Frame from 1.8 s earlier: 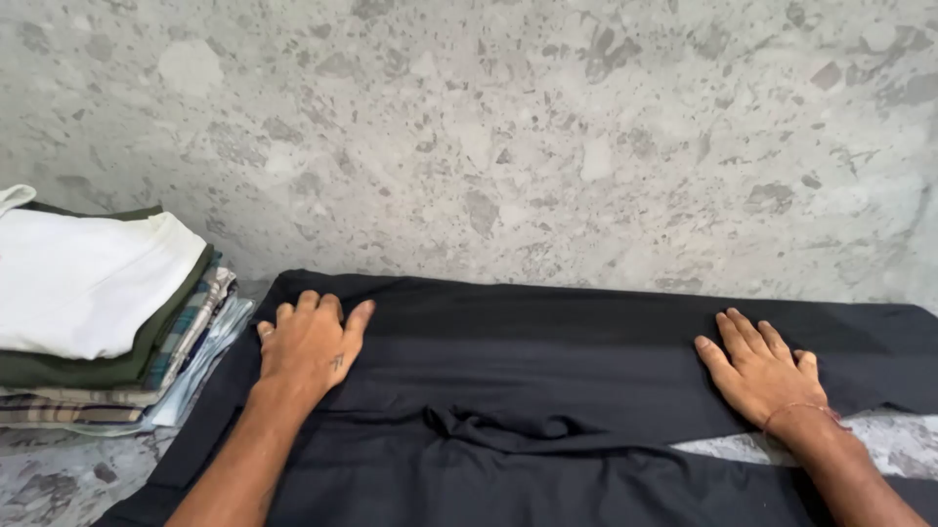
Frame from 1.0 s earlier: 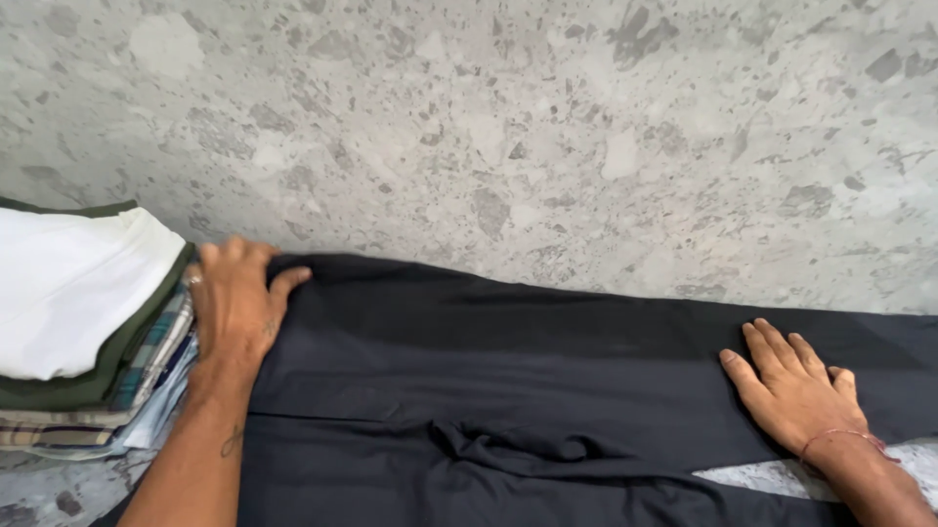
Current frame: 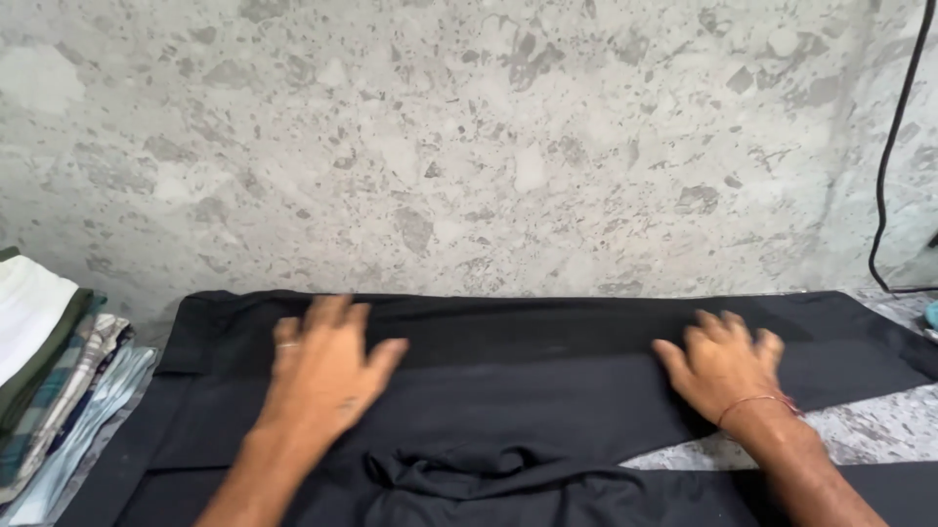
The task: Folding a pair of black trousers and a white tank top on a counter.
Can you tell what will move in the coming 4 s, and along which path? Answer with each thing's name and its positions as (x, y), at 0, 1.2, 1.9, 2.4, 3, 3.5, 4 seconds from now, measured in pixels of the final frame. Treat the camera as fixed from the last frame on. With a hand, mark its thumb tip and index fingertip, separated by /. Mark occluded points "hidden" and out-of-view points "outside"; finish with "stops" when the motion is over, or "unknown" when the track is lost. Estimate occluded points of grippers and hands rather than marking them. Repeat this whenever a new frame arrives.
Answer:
left hand: (398, 345)/(353, 304) (420, 370)/(395, 309) (433, 365)/(395, 300) (511, 383)/(508, 373) outside/(494, 471) outside/(495, 461) outside/(483, 469)
right hand: (669, 348)/(704, 337) (734, 329)/(718, 293) (825, 316)/(849, 306) outside/(632, 493) outside/(742, 504) outside/(695, 504) outside

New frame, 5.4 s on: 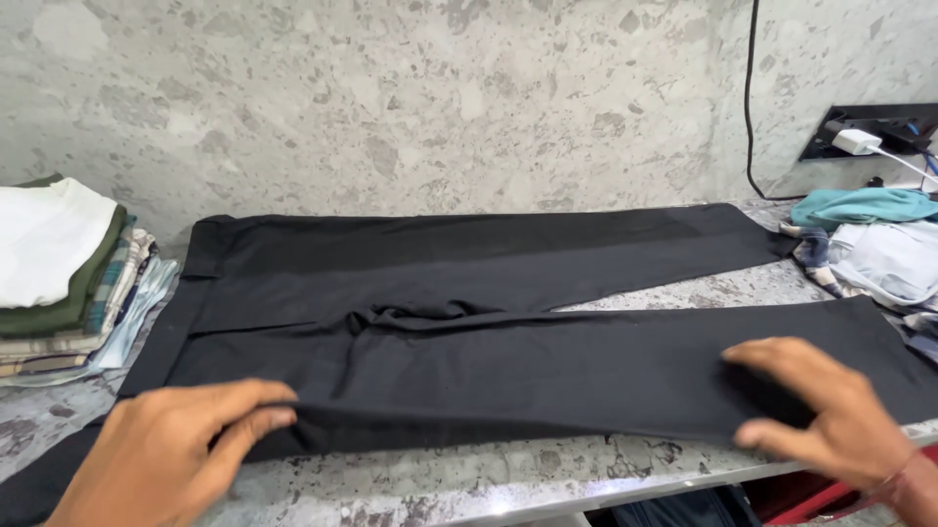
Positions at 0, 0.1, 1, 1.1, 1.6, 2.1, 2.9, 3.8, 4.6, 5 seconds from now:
black trousers: (491, 329) (492, 326) (469, 321) (472, 315) (484, 282) (484, 291) (484, 291) (484, 291) (476, 285) (465, 272)
left hand: (273, 427)/(280, 402) (271, 393)/(273, 368) (186, 278)/(198, 255) (217, 223)/(223, 204) (275, 195)/(280, 191) (327, 197)/(308, 184) (299, 300)/(316, 274) (209, 344)/(191, 291) (162, 332)/(116, 337) (166, 312)/(154, 306)
right hand: (744, 406)/(748, 352) (723, 450)/(717, 370) unknown

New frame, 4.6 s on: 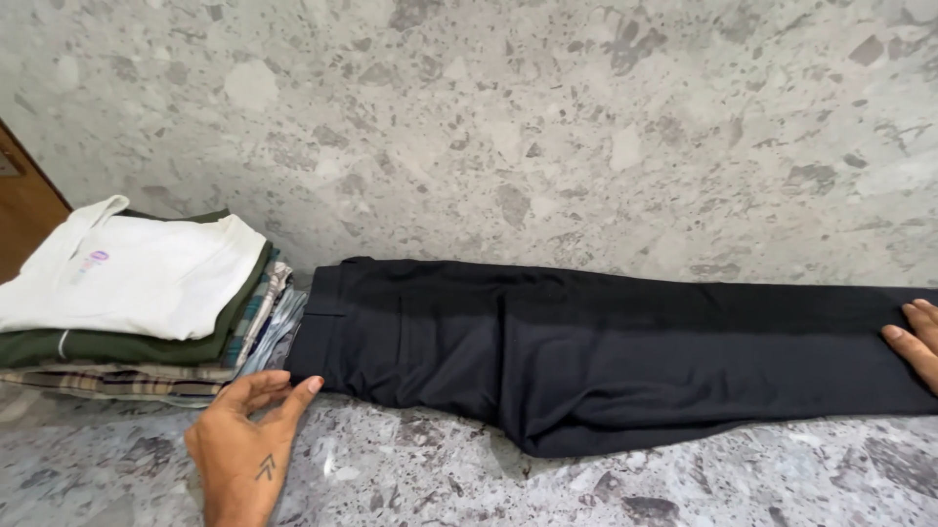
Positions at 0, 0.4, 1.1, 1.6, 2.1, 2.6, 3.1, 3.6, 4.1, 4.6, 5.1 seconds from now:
left hand: (316, 386)/(278, 384) (322, 369)/(312, 362) (193, 365)/(200, 359) (411, 397)/(383, 322) (527, 435)/(504, 380) (569, 491)/(555, 475) (436, 362)/(391, 311) (455, 331)/(410, 292) (385, 296)/(356, 266) (477, 325)/(436, 285) (474, 328)/(464, 288)
right hand: (894, 344)/(896, 319) (885, 334)/(881, 306) (902, 353)/(886, 324) (926, 367)/(895, 334) (857, 356)/(858, 323) (771, 378)/(757, 322) (771, 389)/(764, 324) (473, 415)/(482, 339) (456, 441)/(480, 344) (543, 381)/(548, 337) (519, 339)/(530, 310)

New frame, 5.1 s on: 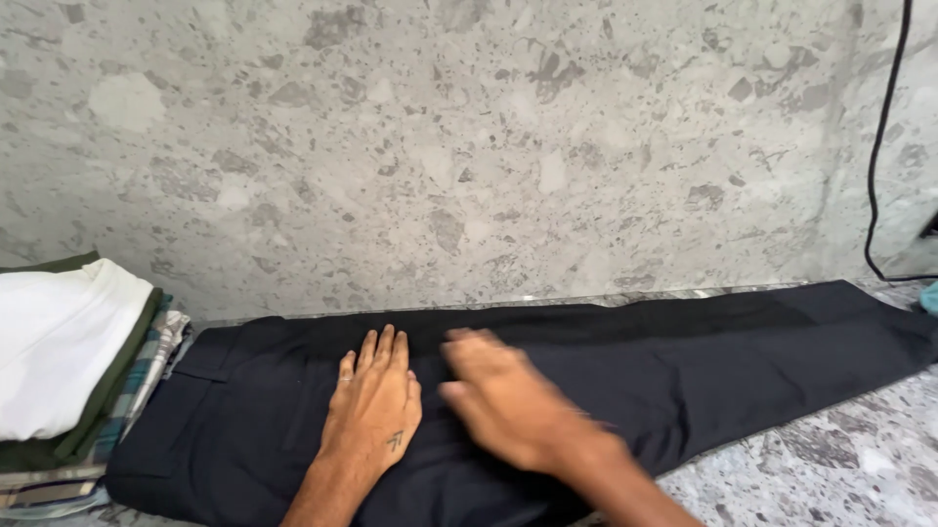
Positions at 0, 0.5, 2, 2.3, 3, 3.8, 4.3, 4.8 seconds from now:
left hand: (405, 378)/(391, 335) (399, 378)/(389, 339) (433, 403)/(402, 345) (427, 401)/(396, 344) (562, 481)/(516, 367) (548, 497)/(502, 375) (512, 460)/(502, 373) (483, 435)/(487, 381)
right hand: (457, 387)/(464, 353) (508, 349)/(511, 313) (793, 329)/(786, 298) (848, 330)/(838, 298) (555, 366)/(548, 334) (624, 372)/(624, 331) (615, 372)/(617, 342) (687, 344)/(681, 309)

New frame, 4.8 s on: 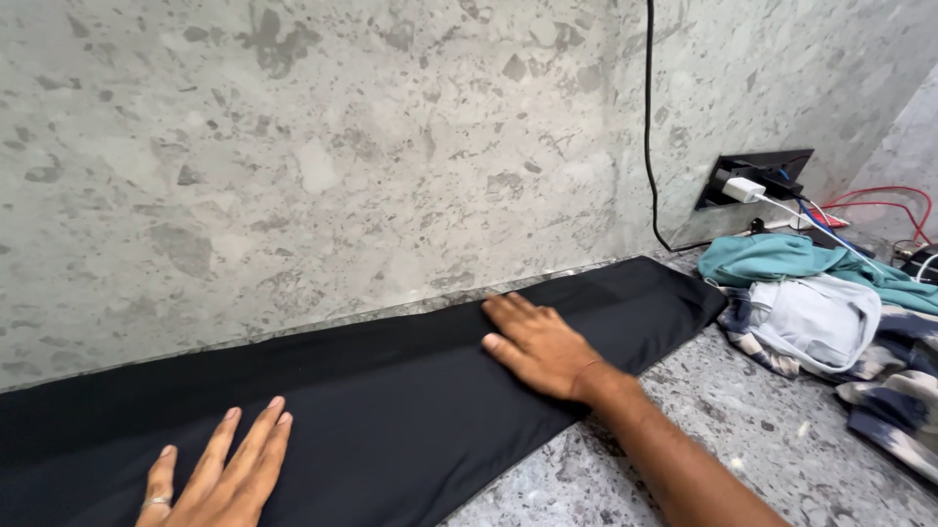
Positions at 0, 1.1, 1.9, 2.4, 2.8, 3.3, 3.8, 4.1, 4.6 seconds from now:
left hand: (270, 503)/(276, 431) (243, 487)/(265, 423) outside (203, 494)/(134, 430) (106, 474)/(40, 439) (232, 452)/(173, 401) (228, 458)/(163, 402) (221, 457)/(163, 407) outside/(294, 504)
right hand: (486, 344)/(485, 303) (624, 292)/(624, 266) unknown

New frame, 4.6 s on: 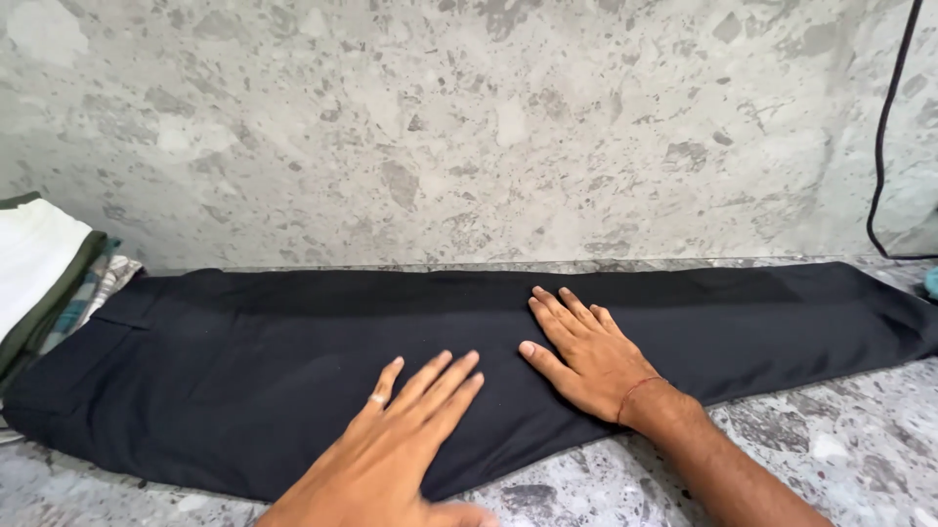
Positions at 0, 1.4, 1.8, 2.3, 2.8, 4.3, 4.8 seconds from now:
left hand: (486, 500)/(461, 371) (348, 517)/(358, 508) (373, 493)/(360, 492) outside/(414, 392) (569, 356)/(525, 286) (570, 361)/(529, 284) (571, 359)/(534, 279)
right hand: (527, 351)/(534, 299) (537, 450)/(534, 447) (503, 433)/(524, 424) (510, 358)/(514, 303) (561, 330)/(551, 290) outside/(906, 259) (900, 305)/outside

